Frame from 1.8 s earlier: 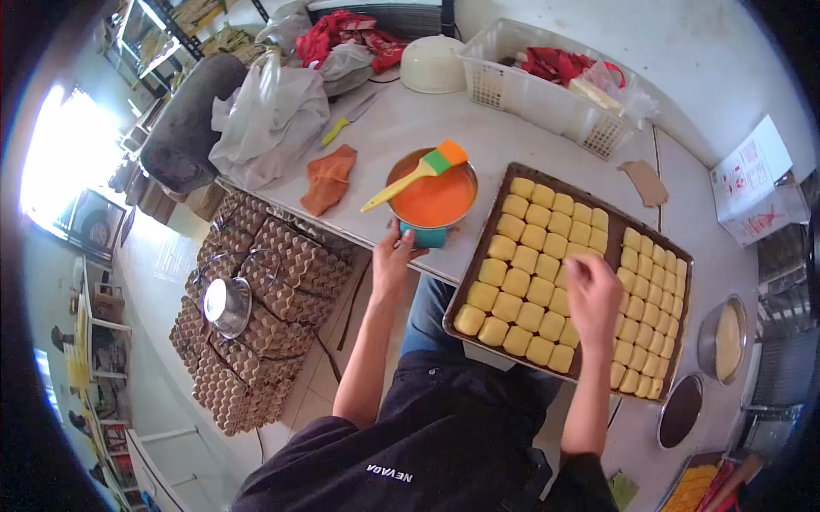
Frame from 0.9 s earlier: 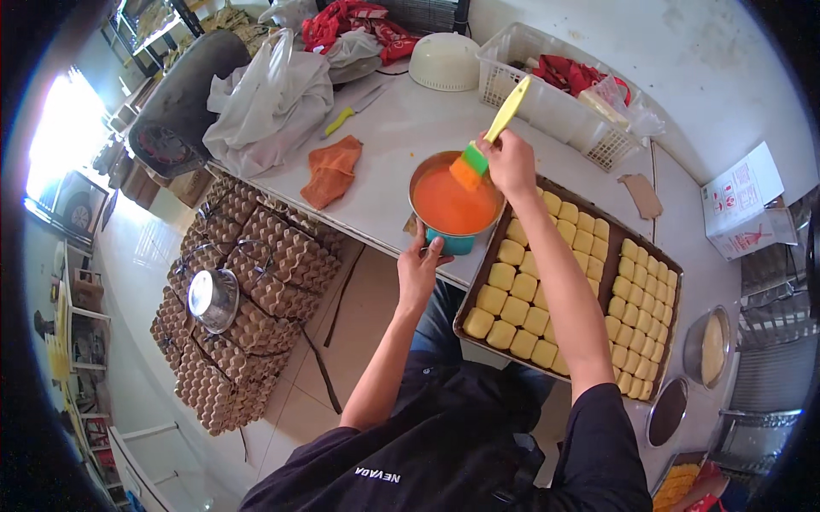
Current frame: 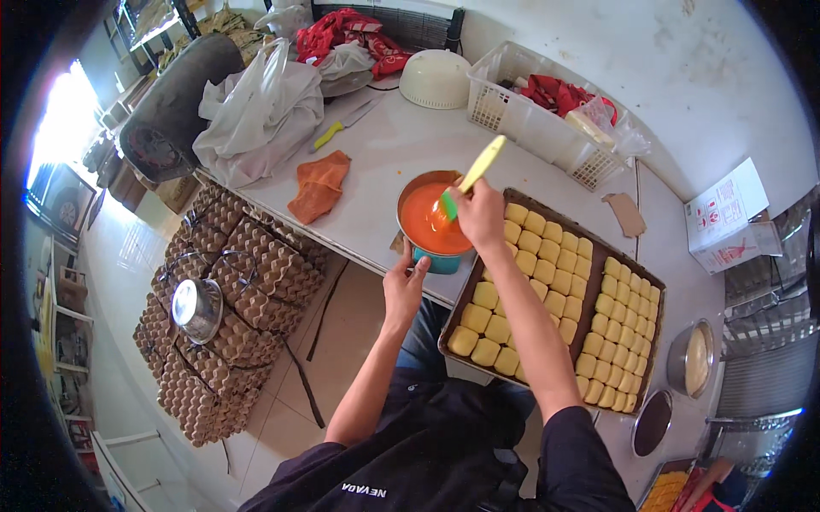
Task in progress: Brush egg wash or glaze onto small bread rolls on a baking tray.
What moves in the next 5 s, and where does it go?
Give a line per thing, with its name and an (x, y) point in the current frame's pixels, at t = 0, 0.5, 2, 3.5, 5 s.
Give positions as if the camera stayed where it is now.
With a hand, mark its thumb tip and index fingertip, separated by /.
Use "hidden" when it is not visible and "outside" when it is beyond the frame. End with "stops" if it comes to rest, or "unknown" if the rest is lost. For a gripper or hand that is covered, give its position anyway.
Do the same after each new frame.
pastry brush with yellow handle and orange bristles: (466, 183) (470, 179) (476, 176) (492, 179) (507, 271)
left hand: (427, 258)/(407, 238) (428, 251)/(407, 233) (427, 253)/(409, 238) (378, 271)/(372, 268) (378, 286)/(354, 270)
right hand: (451, 193)/(458, 188) (456, 188)/(465, 184) (460, 187)/(472, 177) (482, 180)/(493, 175) (498, 264)/(504, 261)

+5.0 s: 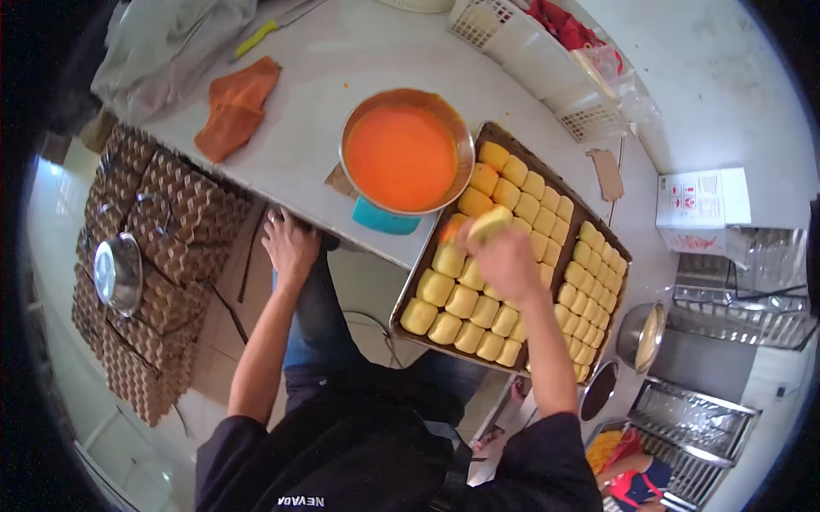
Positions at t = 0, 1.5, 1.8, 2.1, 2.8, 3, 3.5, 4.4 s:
pastry brush with yellow handle and orange bristles: (477, 230) (445, 227) (474, 311) (485, 321) (518, 287) (518, 266) (529, 262) (540, 158)
right hand: (468, 223)/(476, 219) (443, 259)/(437, 249) (445, 311)/(449, 308) (467, 313)/(473, 314) (496, 278)/(506, 278) (501, 260)/(511, 263) (516, 246)/(527, 249) (534, 156)/(546, 157)

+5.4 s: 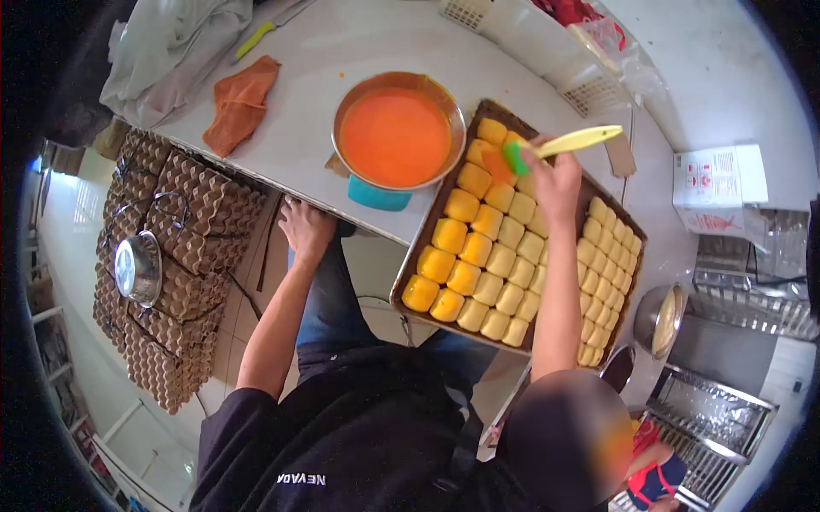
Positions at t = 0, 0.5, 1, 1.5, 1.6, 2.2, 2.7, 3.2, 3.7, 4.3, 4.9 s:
pastry brush with yellow handle and orange bristles: (545, 150) (546, 178) (537, 209) (554, 233) (571, 201) (433, 102) (421, 122) (568, 203) (552, 161) (548, 163) (543, 160)
right hand: (524, 152)/(530, 151) (534, 172)/(545, 170) (532, 204)/(544, 205) (535, 216)/(548, 214) (546, 188)/(561, 181) (412, 108)/(426, 98) (413, 127)/(425, 119) (555, 197)/(560, 193) (539, 179)/(542, 181) (537, 163)/(540, 159) (536, 156)/(541, 153)

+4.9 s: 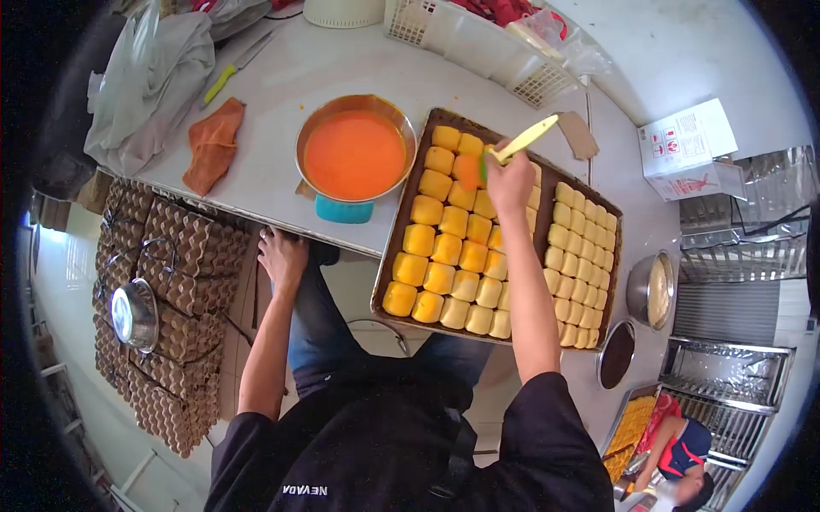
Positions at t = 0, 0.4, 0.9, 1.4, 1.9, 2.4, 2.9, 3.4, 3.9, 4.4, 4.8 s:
pastry brush with yellow handle and orange bristles: (502, 154) (499, 193) (468, 198) (463, 244) (498, 269) (492, 272) (520, 312) (490, 321) (444, 322) (475, 324) (508, 326)
right hand: (494, 150)/(499, 147) (481, 191)/(485, 186) (461, 205)/(466, 198) (457, 239)/(466, 233) (478, 266)/(482, 261) (471, 278)/(476, 272) (502, 300)/(505, 301) (480, 310)/(482, 309) (454, 313)/(449, 309) (468, 322)/(472, 318) (492, 314)/(500, 313)

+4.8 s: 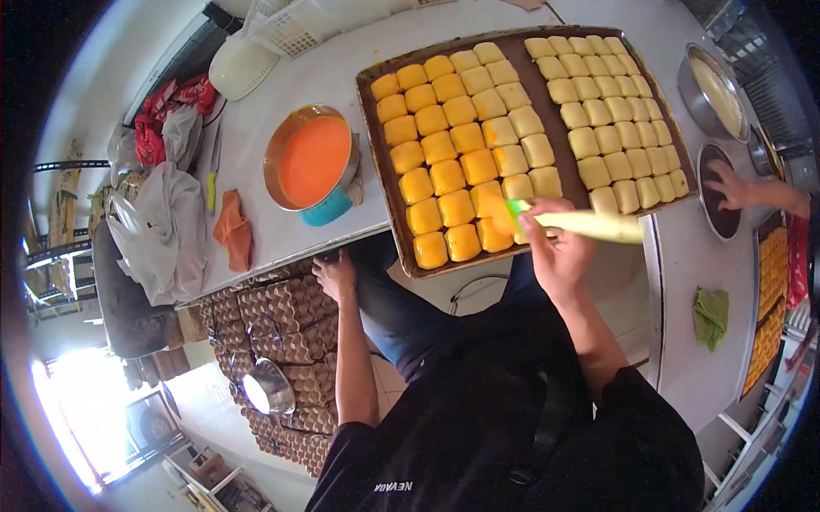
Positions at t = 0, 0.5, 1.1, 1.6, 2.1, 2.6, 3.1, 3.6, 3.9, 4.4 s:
pastry brush with yellow handle and orange bristles: (551, 219) (520, 155) (512, 76) (479, 35) (463, 42) (426, 1) (303, 116) (273, 97) (308, 115) (348, 95)
right hand: (525, 215)/(534, 209) (506, 156)/(515, 149) (481, 85)/(491, 76) (464, 45)/(472, 35) (467, 47)/(468, 40) (395, 31)/(401, 21) (306, 152)/(308, 137) (270, 128)/(274, 111) (285, 144)/(289, 131) (337, 114)/(344, 98)

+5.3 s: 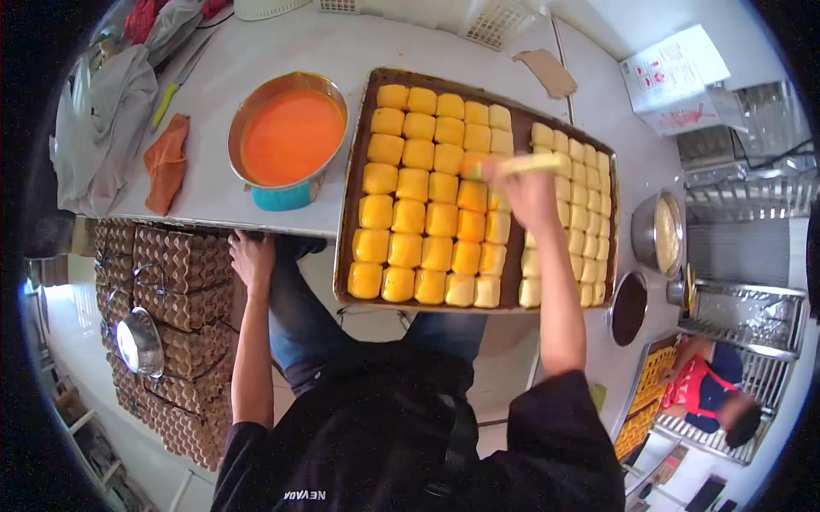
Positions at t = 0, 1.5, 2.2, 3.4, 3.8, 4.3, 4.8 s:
pastry brush with yellow handle and orange bristles: (506, 168) (498, 122) (475, 184) (476, 309) (466, 299) (542, 298) (502, 280)
right hand: (494, 180)/(496, 174) (483, 128)/(488, 123) (470, 189)/(479, 184) (464, 312)/(462, 307) (456, 299)/(460, 291) (515, 283)/(522, 280) (489, 279)/(488, 272)

